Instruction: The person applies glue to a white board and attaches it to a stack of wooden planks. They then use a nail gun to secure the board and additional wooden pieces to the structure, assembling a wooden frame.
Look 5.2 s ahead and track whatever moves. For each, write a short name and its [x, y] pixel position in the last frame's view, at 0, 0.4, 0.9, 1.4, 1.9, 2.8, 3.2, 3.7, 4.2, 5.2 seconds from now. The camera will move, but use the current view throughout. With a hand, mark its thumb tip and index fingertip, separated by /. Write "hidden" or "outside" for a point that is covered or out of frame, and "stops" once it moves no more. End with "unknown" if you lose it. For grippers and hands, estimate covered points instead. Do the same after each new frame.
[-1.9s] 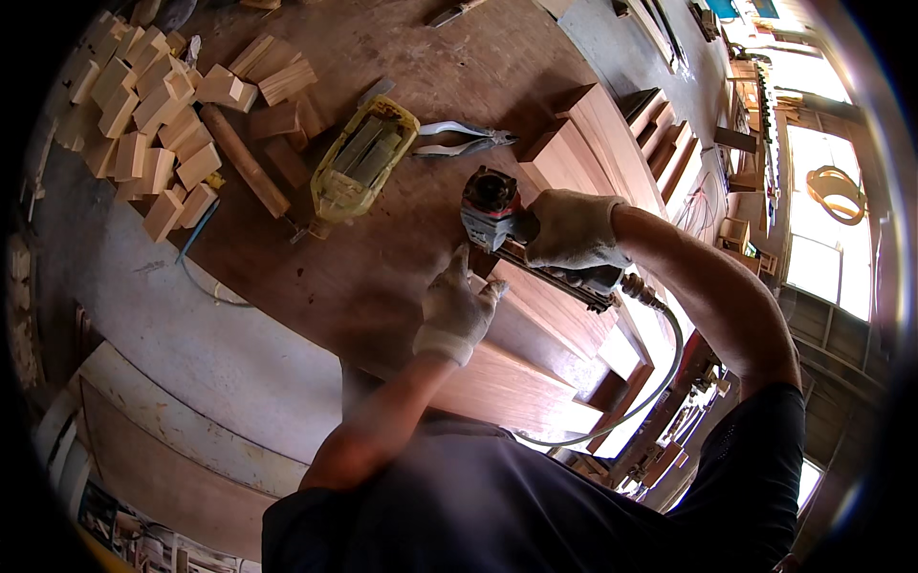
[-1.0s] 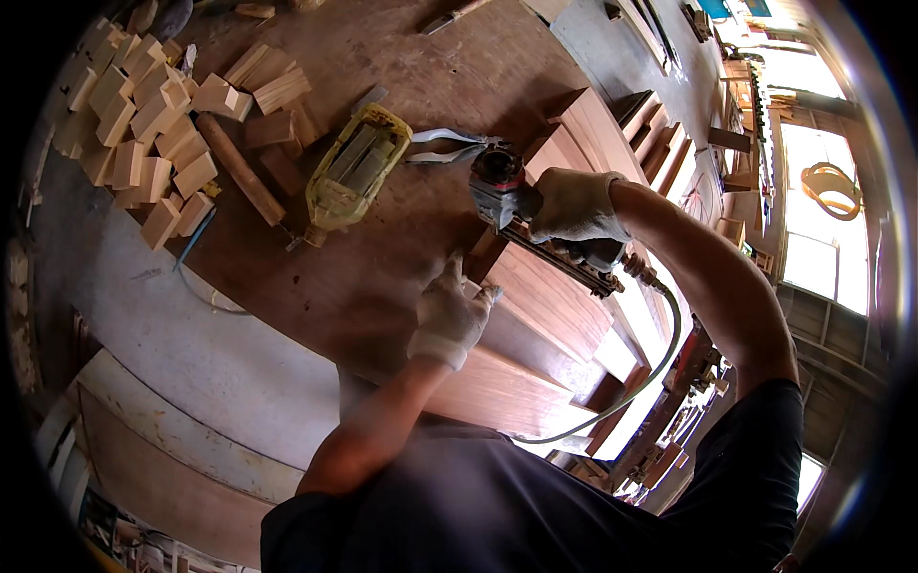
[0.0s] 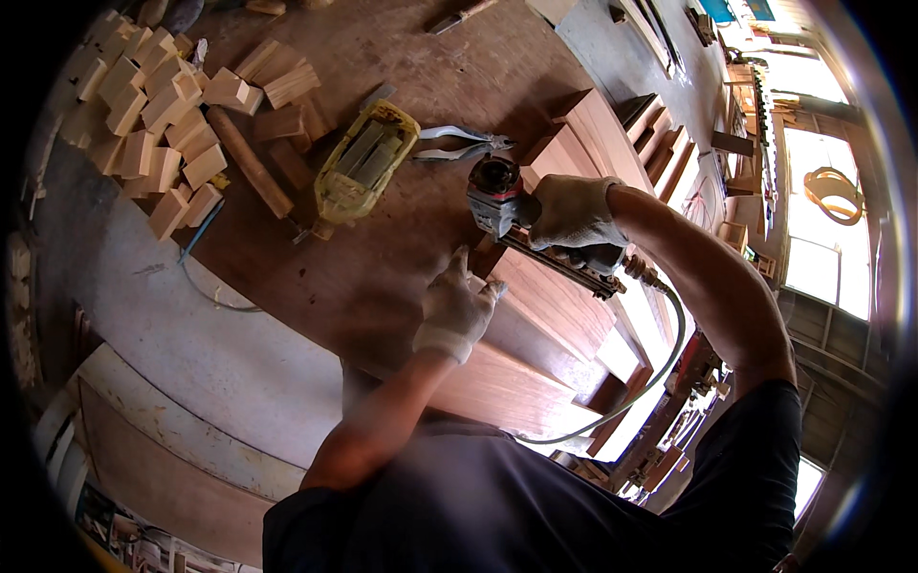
pneumatic nail gun: [531, 225] [674, 286] [626, 415] [598, 427] [598, 415] [610, 364] [608, 353] stops
left hand: [497, 287]/[459, 249] [493, 275]/[467, 226] [523, 251]/[536, 222] [589, 293]/[575, 279] [508, 206]/[484, 195] [592, 298]/[576, 286] [594, 297]/[579, 288] [601, 301]/[582, 291] stops
right hand: [535, 240]/[538, 240] [666, 316]/[659, 299] [619, 423]/[615, 424] [593, 436]/[589, 434] [594, 425]/[588, 422] [608, 376]/[600, 372] [605, 368]/[596, 365] stops

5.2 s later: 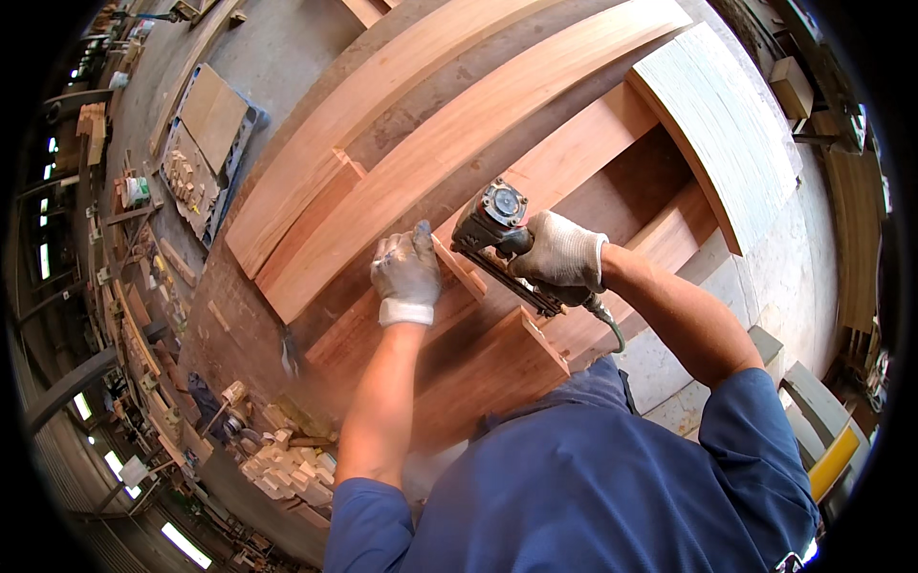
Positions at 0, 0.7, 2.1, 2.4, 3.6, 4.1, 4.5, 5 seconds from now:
pneumatic nail gun: [503, 242] [506, 245] [538, 278] [533, 285] [563, 336] [338, 526] [342, 443] [349, 426]
left hand: [424, 226]/[417, 242] [425, 225]/[417, 240] [424, 226]/[417, 238] [423, 225]/[415, 238] [430, 289]/[400, 269] [429, 454]/[384, 458] [382, 437]/[349, 423] [377, 424]/[353, 412]
right hand: [516, 269]/[523, 268] [515, 271]/[520, 269] [544, 300]/[545, 292] [539, 308]/[545, 301] [552, 284]/[546, 259] [358, 461]/[355, 449] [491, 437]/[488, 415] [715, 260]/[709, 254]

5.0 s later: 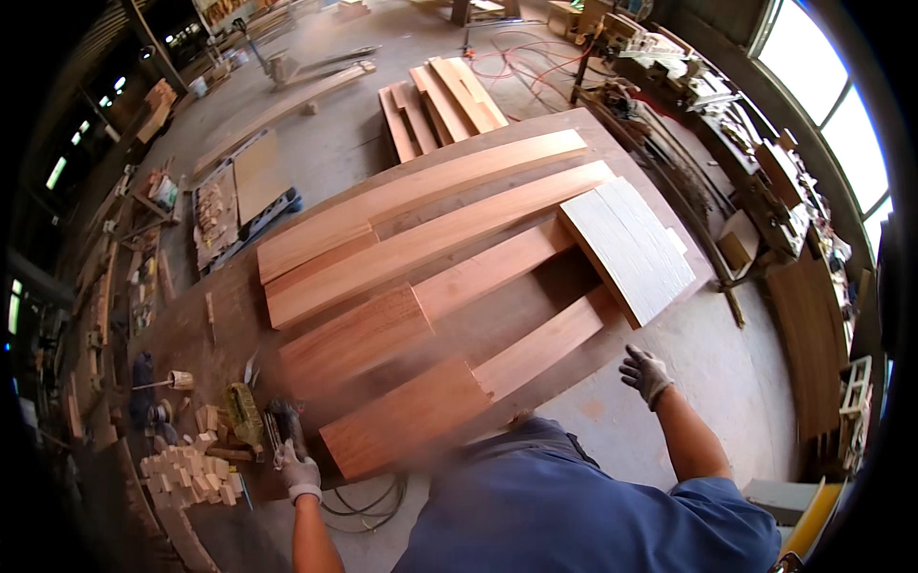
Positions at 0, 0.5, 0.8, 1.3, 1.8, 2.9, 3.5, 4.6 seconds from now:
pair of white boards: [627, 248] [627, 248] [627, 248] [622, 246] [605, 278] [468, 243] [355, 230] [344, 243]
long wooden plank with short board attached: [483, 380] [483, 380] [483, 380] [483, 380] [483, 380] [483, 380] [483, 380] [519, 378]
left hand: [307, 459]/[288, 439] [447, 368]/[430, 351] [552, 303]/[544, 295] [547, 261]/[554, 274] [536, 277]/[550, 281] [390, 275]/[416, 273] [300, 262]/[323, 262] [472, 431]/[481, 421]
right hand: [629, 346]/[628, 351] [641, 333]/[631, 331] [684, 305]/[657, 315] [682, 268]/[670, 287] [650, 306]/[627, 318] [546, 224]/[523, 237] [392, 183]/[396, 205] [610, 350]/[571, 317]

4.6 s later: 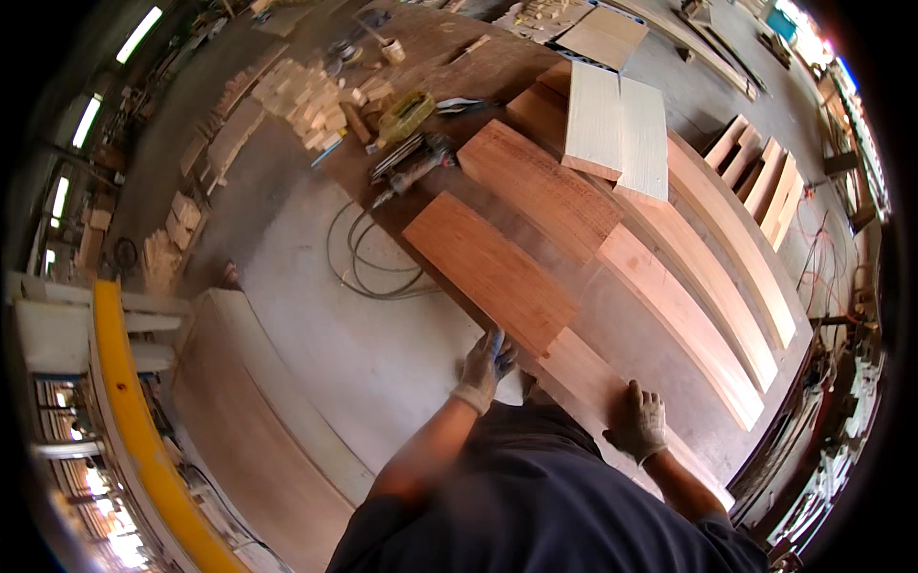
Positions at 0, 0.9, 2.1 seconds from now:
long wooden plank with short board attached: [562, 354] [318, 387] [381, 489]
left hand: [494, 328]/[506, 333] [216, 408]/[222, 387] [367, 538]/[326, 505]
right hand: [608, 434]/[633, 383] [413, 437]/[391, 397] [407, 408]/[391, 364]

